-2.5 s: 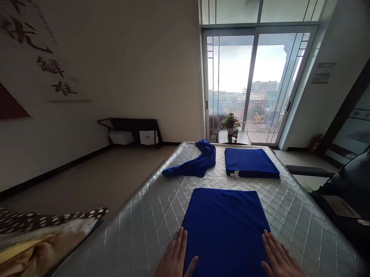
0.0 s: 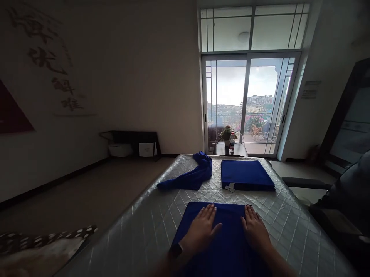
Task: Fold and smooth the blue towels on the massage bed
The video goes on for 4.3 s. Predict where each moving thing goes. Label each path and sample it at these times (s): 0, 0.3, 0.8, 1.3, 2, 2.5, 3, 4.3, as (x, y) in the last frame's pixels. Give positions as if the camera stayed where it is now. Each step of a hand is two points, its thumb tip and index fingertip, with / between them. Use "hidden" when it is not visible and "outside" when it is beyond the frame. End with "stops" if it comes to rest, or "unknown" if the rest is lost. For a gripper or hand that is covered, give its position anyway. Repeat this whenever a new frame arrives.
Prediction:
folded blue towel: (219, 239) (219, 239) (219, 239) (219, 239) (209, 230) stops
left hand: (222, 224)/(217, 209) (248, 221)/(244, 208) (198, 210)/(194, 201) (187, 204)/(188, 199) (188, 205)/(191, 203) (193, 202)/(192, 199) (188, 200)/(186, 197) (187, 201)/(186, 198)
right hand: (243, 219)/(244, 207) (244, 221)/(244, 209) (243, 220)/(245, 208) (246, 218)/(248, 207) (251, 211)/(249, 206) (250, 208)/(248, 202) unknown

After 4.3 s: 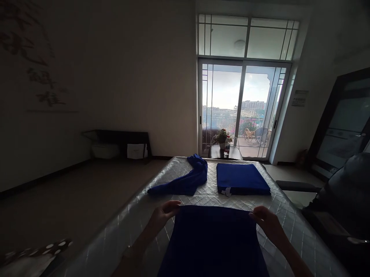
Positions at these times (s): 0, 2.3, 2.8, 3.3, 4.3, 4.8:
folded blue towel: (214, 242) hidden (221, 266) (221, 264) (226, 274) outside

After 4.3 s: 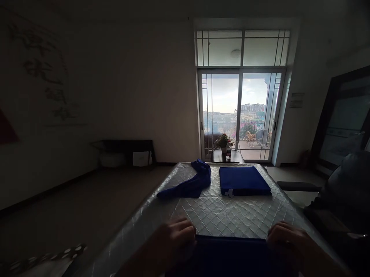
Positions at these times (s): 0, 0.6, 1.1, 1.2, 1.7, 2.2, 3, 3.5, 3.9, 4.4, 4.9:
folded blue towel: (230, 258) (233, 267) (228, 265) (223, 264) (220, 265) (225, 264) (242, 255) (237, 257) (234, 259) (228, 249) (228, 244)
left hand: (194, 237)/(190, 250) (185, 247)/(193, 250) (186, 241)/(191, 251) (185, 240)/(189, 250) (178, 247)/(183, 258) (178, 240)/(182, 250) (165, 222)/(172, 212) unknown
right hand: (270, 241)/(275, 254) (290, 267)/(284, 273) (264, 258)/outside (258, 270)/outside (258, 266)/outside (271, 255)/(273, 269) (310, 226)/(306, 227) unknown

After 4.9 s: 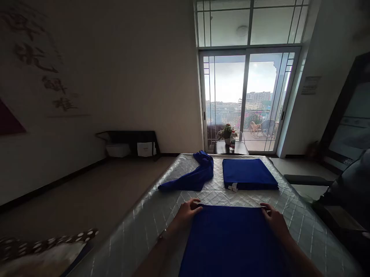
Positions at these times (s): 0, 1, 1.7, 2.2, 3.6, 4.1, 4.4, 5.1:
left hand: (203, 207)/(202, 203) (206, 208)/(209, 202) (208, 214)/(204, 204) (199, 206)/(199, 204) (213, 210)/(208, 201) (260, 220)/(254, 207) (217, 212)/(210, 202) (213, 212)/(204, 201)
right hand: (262, 209)/(259, 205) (256, 214)/(254, 205) (258, 218)/(257, 207) (266, 215)/(261, 208) (254, 216)/(255, 205) (256, 218)/(255, 206) (255, 217)/(255, 206) (252, 215)/(254, 205)

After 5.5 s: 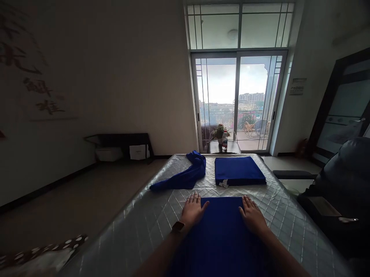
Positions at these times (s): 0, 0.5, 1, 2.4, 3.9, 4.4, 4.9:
left hand: (206, 203)/(198, 196) (247, 209)/(241, 199) (199, 207)/(194, 199) (219, 209)/(212, 199) (196, 220)/(189, 207) (224, 233)/(219, 214) (222, 245)/(217, 222)

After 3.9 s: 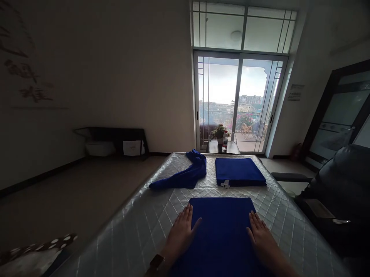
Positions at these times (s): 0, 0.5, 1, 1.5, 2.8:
left hand: (200, 220)/(192, 207) (231, 233)/(224, 214) (228, 245)/(222, 223) (200, 245)/(191, 224) (193, 272)/(187, 244)
right hand: (248, 228)/(249, 214) (250, 229)/(250, 215) (250, 229)/(250, 215) (252, 237)/(250, 221) (255, 260)/(254, 240)

